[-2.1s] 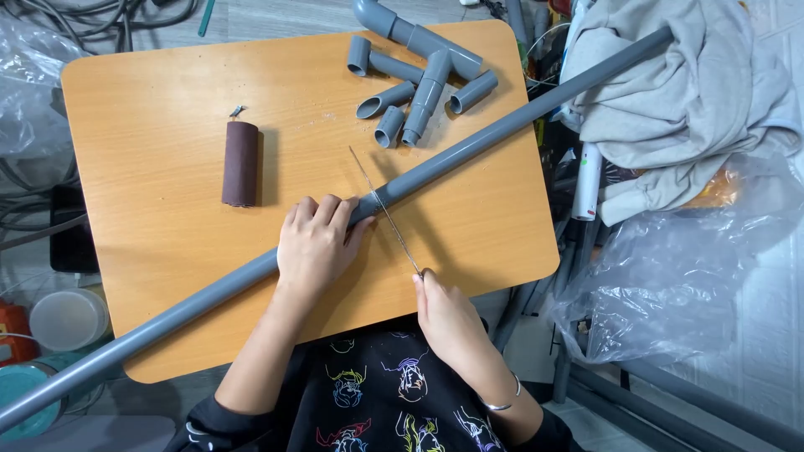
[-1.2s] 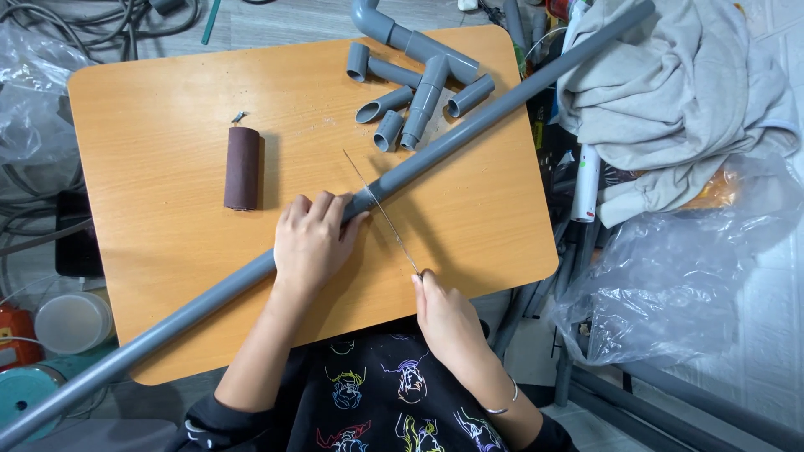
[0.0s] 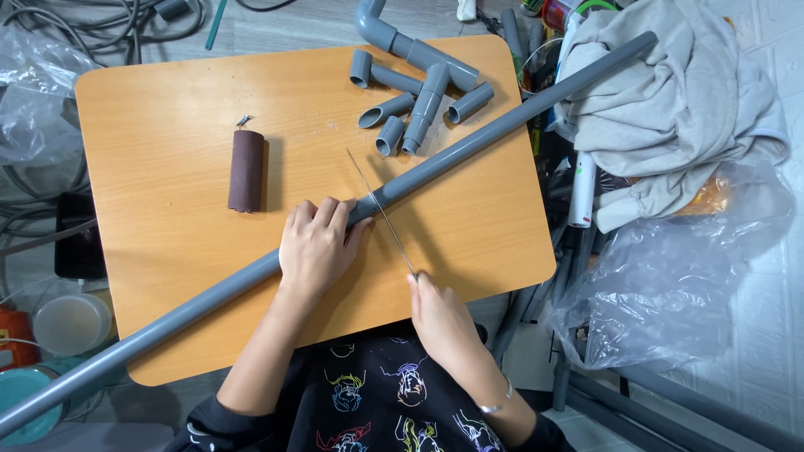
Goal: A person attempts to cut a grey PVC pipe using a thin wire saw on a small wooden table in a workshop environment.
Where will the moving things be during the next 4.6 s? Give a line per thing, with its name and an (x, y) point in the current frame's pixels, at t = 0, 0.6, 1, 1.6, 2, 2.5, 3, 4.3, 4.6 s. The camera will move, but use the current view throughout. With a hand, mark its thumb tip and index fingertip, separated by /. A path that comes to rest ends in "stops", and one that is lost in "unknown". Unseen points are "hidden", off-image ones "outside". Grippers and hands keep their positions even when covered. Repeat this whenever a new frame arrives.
long grey PVC pipe: (363, 208) (373, 221) (373, 220) (369, 219) (367, 224) (367, 226) (371, 227) (368, 221) (373, 229)
thin saw blade with black handle: (386, 221) (400, 251) (398, 246) (395, 244) (392, 247) (394, 250) (400, 256) (395, 247) (378, 213)
left hand: (363, 217)/(349, 202) (371, 234)/(362, 207) (369, 233)/(363, 209) (366, 229)/(359, 208) (359, 232)/(358, 214) (365, 239)/(354, 213) (371, 238)/(363, 216) (371, 230)/(359, 215) (375, 237)/(364, 218)
right hand: (409, 282)/(414, 291) (426, 318)/(429, 322) (425, 311)/(431, 319) (416, 307)/(422, 323) (417, 312)/(412, 327) (420, 315)/(424, 326) (423, 321)/(430, 328) (418, 310)/(423, 316) (402, 272)/(408, 280)

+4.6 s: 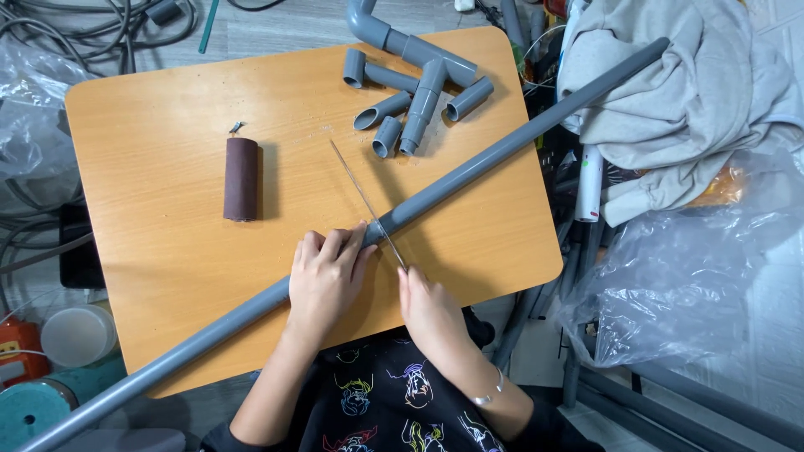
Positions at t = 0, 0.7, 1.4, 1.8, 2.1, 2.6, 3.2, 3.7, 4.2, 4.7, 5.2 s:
thin saw blade with black handle: (374, 216) (368, 203) (387, 232) (368, 204) (391, 242) (386, 229) (392, 249) (395, 248) (398, 256) stops
right hand: (401, 276)/(407, 284) (395, 261)/(404, 270) (413, 298)/(418, 306) (392, 262)/(402, 276) (415, 307)/(422, 317) (409, 291)/(417, 304) (414, 307)/(427, 331) (415, 298)/(434, 321) (420, 311)/(428, 331) stops

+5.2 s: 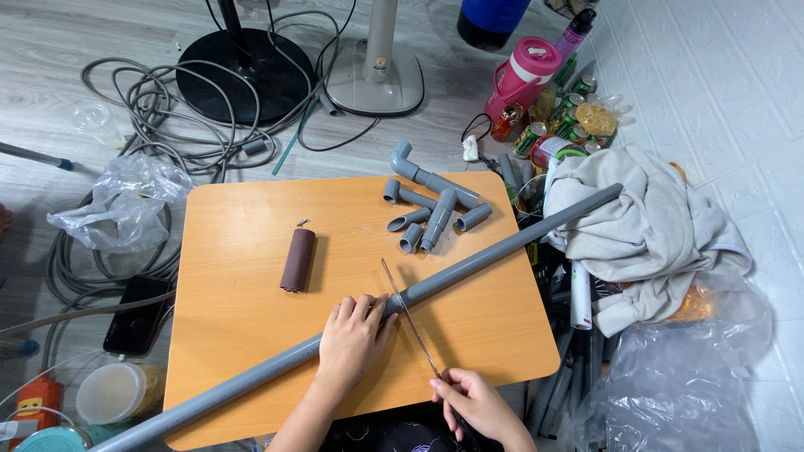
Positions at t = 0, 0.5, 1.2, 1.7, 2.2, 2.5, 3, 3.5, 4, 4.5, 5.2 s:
long grey PVC pipe: (389, 306) (391, 304) (390, 304) (385, 285) (389, 275) (392, 279) (394, 283) stops
thin saw blade with black handle: (415, 330) (417, 337) (413, 332) (402, 304) (412, 321) (400, 280) (404, 285) (414, 312) (407, 297) (397, 274) (392, 265)
left hand: (394, 316)/(383, 294) (393, 315)/(383, 294) (393, 315)/(383, 295) (382, 297)/(375, 284) (388, 288)/(378, 272) (391, 292)/(385, 271) stops
right hand: (432, 382)/(438, 402) (443, 401)/(435, 419) (435, 397)/(424, 411) (421, 370)/(430, 386) (429, 388)/(441, 412) (411, 336)/(420, 362) (416, 341)/(424, 370) (431, 374)/(444, 406) (419, 359)/(425, 392) (412, 323)/(418, 336) (406, 319)/(413, 332)

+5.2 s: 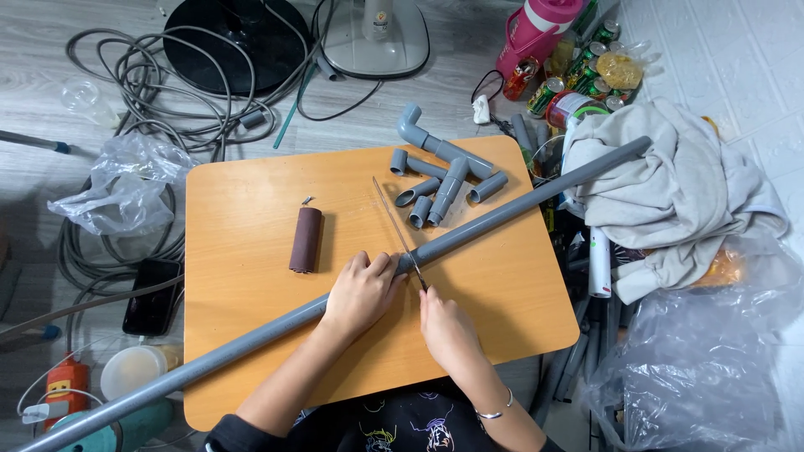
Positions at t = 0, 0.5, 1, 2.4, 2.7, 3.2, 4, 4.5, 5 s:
thin saw blade with black handle: (403, 241) (415, 260) (423, 281) (419, 269) (408, 249) (409, 249) (409, 254) (413, 261) (418, 276)
right hand: (420, 297)/(427, 309) (431, 318)/(435, 331) (442, 343)/(448, 364) (438, 330)/(444, 348) (426, 308)/(434, 328) (427, 302)/(436, 321) (426, 308)/(435, 328) (430, 316)/(440, 336) (434, 335)/(445, 358)

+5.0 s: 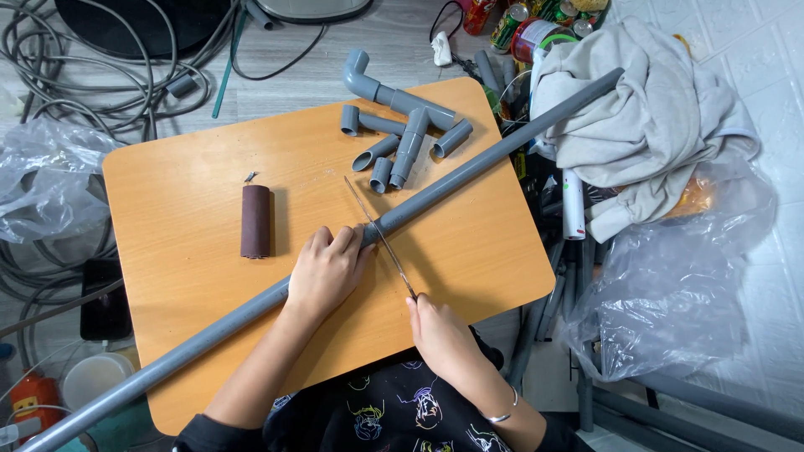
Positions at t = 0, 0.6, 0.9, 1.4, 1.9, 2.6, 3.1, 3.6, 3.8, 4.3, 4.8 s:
thin saw blade with black handle: (384, 245) (382, 243) (382, 241) (379, 242) (378, 241) (373, 228) (369, 221) (368, 219) (385, 246) (377, 234) (369, 220)
right hand: (408, 304)/(422, 325) (408, 300)/(422, 322) (406, 298)/(421, 315) (405, 299)/(412, 301) (407, 303)/(418, 313) (401, 284)/(409, 289) (398, 278)/(406, 284) (392, 274)/(402, 283) (409, 307)/(421, 313) (397, 288)/(408, 296) (394, 274)/(408, 293)

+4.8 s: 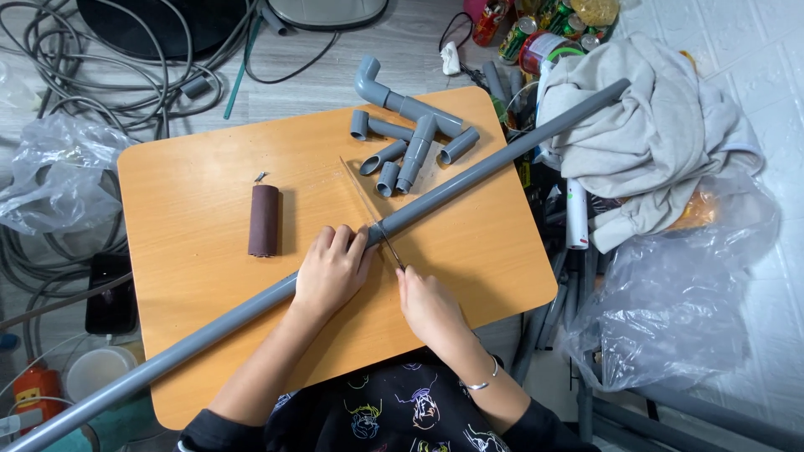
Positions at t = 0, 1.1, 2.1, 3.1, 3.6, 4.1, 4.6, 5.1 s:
long grey PVC pipe: (372, 235) (370, 231) (368, 231) (367, 229) (369, 229) (366, 227) (360, 248) (360, 248)
thin saw blade with black handle: (376, 222) (394, 255) (383, 235) (385, 238) (396, 269) stops
left hand: (372, 243)/(361, 229) (368, 241)/(358, 225) (367, 245)/(356, 228) (369, 242)/(356, 224) (371, 241)/(356, 222) (368, 238)/(354, 220) (282, 251)/(293, 229) (29, 331)/(42, 326)
right hand: (398, 276)/(412, 296) (415, 313)/(426, 326) (406, 287)/(417, 300) (402, 290)/(410, 306) (424, 297)/(395, 271) (131, 332)/(98, 377) (502, 237)/(495, 228) (506, 233)/(501, 226)

